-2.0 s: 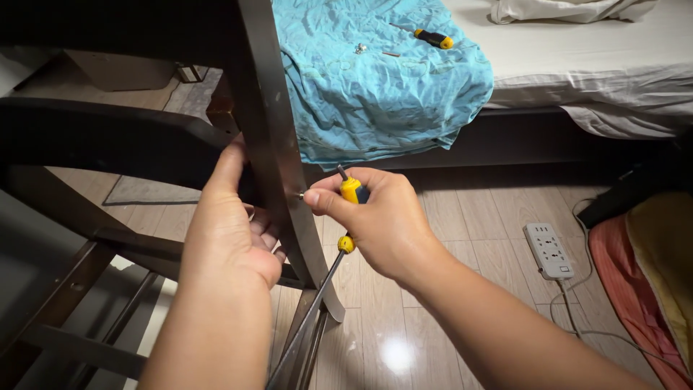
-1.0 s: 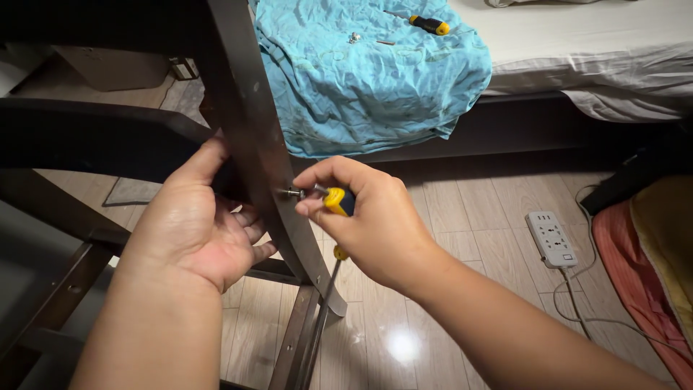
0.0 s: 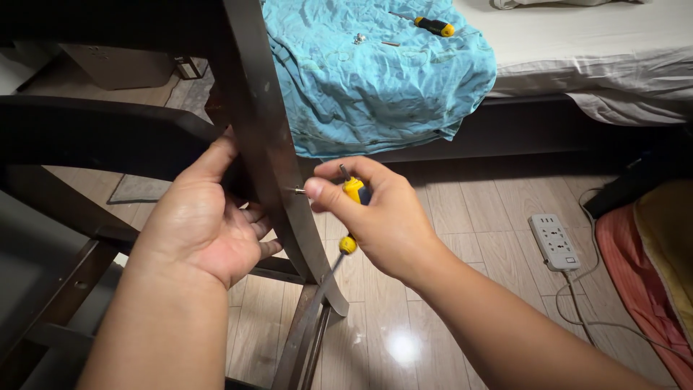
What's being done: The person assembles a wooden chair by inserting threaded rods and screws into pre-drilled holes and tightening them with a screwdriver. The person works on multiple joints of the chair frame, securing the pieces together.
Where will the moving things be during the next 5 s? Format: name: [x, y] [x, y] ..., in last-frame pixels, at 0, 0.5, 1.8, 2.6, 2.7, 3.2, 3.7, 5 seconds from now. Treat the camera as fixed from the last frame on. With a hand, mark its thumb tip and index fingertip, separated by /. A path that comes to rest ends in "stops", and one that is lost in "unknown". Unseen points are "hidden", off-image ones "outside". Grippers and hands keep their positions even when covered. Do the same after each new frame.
yellow and black T-handle hex key: [348, 245] [348, 248] [339, 249] [334, 246] [337, 243] [331, 245] [334, 240] [453, 203]
right hand: [312, 190]/[315, 186] [309, 200]/[307, 189] [303, 207]/[310, 189] [302, 190]/[323, 204] [300, 192]/[319, 203] [307, 185]/[310, 205] [303, 186]/[311, 204] [480, 133]/[468, 169]

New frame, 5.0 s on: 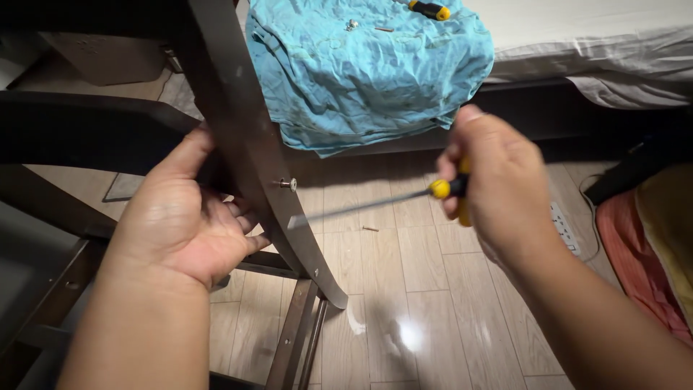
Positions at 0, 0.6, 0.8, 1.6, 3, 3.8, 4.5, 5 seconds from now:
yellow and black T-handle hex key: [440, 188] [431, 188] [435, 188] [424, 189] [431, 175] [423, 181] stops
left hand: [212, 119]/[254, 131] [216, 121]/[249, 117] [218, 116]/[250, 116] [219, 114]/[254, 113] [215, 169]/[230, 189] [221, 174]/[230, 192] [219, 172]/[230, 190] [219, 172]/[231, 185]
right hand: [464, 115]/[453, 153] [472, 117]/[459, 161] [474, 121]/[461, 164] [449, 130]/[444, 172] [490, 192]/[468, 168] [482, 164]/[465, 168] [485, 170]/[462, 190] [490, 176]/[460, 189]

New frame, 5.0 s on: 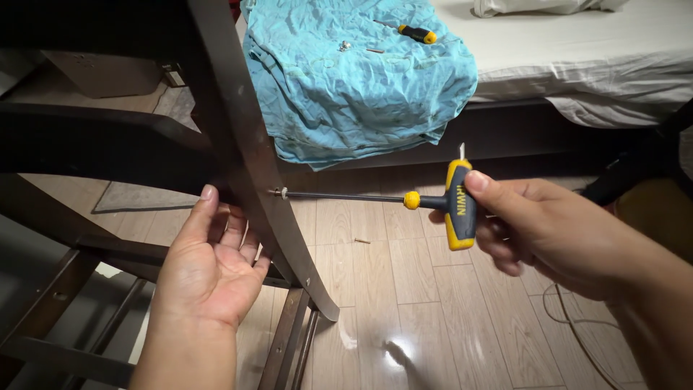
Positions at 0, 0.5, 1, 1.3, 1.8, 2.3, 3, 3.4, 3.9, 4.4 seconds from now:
yellow and black T-handle hex key: [412, 200] [410, 194] [407, 199] [407, 196] [408, 197] [406, 192] [405, 200] [404, 206] [404, 206] [397, 197]
right hand: [471, 193]/[445, 206] [482, 202]/[454, 201] [467, 172]/[432, 176] [478, 185]/[443, 180] [459, 175]/[427, 178] [477, 188]/[455, 218] [473, 179]/[445, 220] [466, 198]/[428, 201] [472, 194]/[451, 196] [454, 194]/[427, 179]

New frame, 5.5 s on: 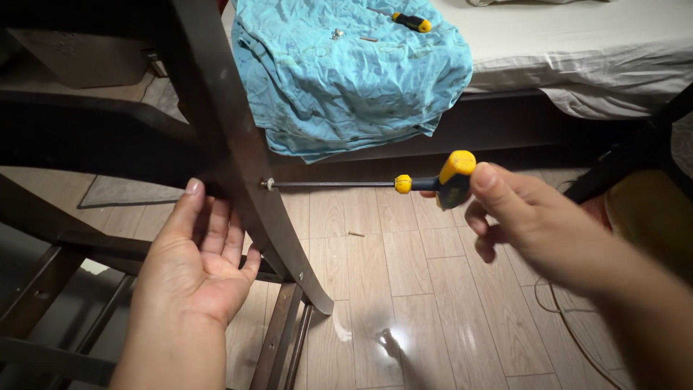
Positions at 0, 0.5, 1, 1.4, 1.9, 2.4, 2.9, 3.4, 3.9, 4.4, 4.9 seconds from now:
yellow and black T-handle hex key: [403, 184] [405, 204] [404, 218] [403, 200] [405, 206] [406, 207] [404, 205] [401, 195] [397, 191] [398, 209] [400, 201]
left hand: [197, 182]/[207, 184] [173, 148]/[222, 185] [191, 129]/[211, 162] [188, 129]/[210, 182] [187, 124]/[211, 180] [183, 124]/[222, 178] [183, 124]/[225, 173] [179, 124]/[218, 171] [170, 126]/[213, 162] [179, 127]/[219, 165] [180, 128]/[219, 168]
right hand: [480, 168]/[445, 206] [441, 216]/[436, 186] [438, 230]/[432, 193] [441, 221]/[430, 189] [441, 174]/[423, 197] [477, 278]/[424, 174] [449, 167]/[417, 177] [471, 227]/[433, 166] [437, 215]/[427, 164] [452, 182]/[403, 180] [451, 196]/[432, 210]

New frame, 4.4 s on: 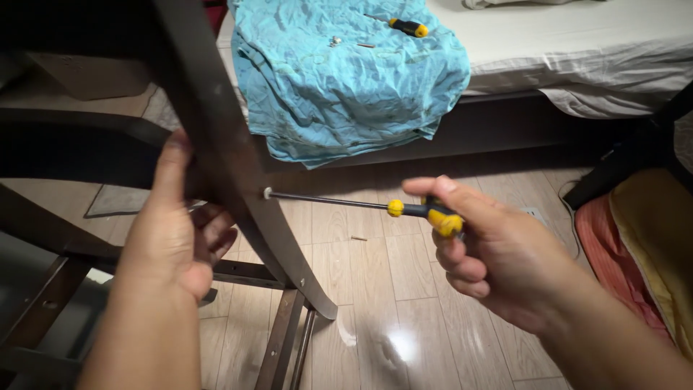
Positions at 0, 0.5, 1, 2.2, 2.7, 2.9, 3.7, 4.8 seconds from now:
yellow and black T-handle hex key: [395, 207] [399, 199] [399, 195] [394, 196] [394, 188] [397, 194] [394, 201] [393, 207]
right hand: [448, 179]/[400, 178] [449, 193]/[430, 207] [478, 205]/[451, 206] [466, 188]/[459, 214] [463, 201]/[438, 191] [454, 192]/[457, 206] [452, 187]/[437, 171] [457, 226]/[448, 231]

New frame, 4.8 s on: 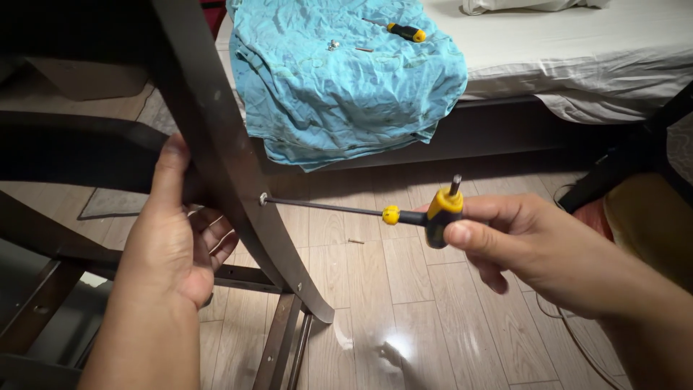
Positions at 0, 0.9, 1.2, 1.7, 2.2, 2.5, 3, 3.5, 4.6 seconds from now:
yellow and black T-handle hex key: [391, 214] [396, 211] [386, 205] [392, 213] [394, 213] [398, 206] [399, 204] [424, 197] [444, 250]
left hand: [173, 134]/[218, 169] [181, 140]/[216, 167] [168, 141]/[209, 159] [176, 143]/[217, 165] [183, 143]/[219, 168] [185, 141]/[223, 175] [186, 140]/[228, 180] [180, 140]/[225, 179] [315, 263]/[309, 249]
right hand: [453, 233]/[445, 238] [437, 183]/[408, 191] [456, 197]/[416, 174] [408, 253]/[414, 204] [383, 234]/[377, 208] [390, 220]/[385, 217] [391, 201]/[381, 219] [414, 207]/[403, 201] [448, 262]/[422, 241]

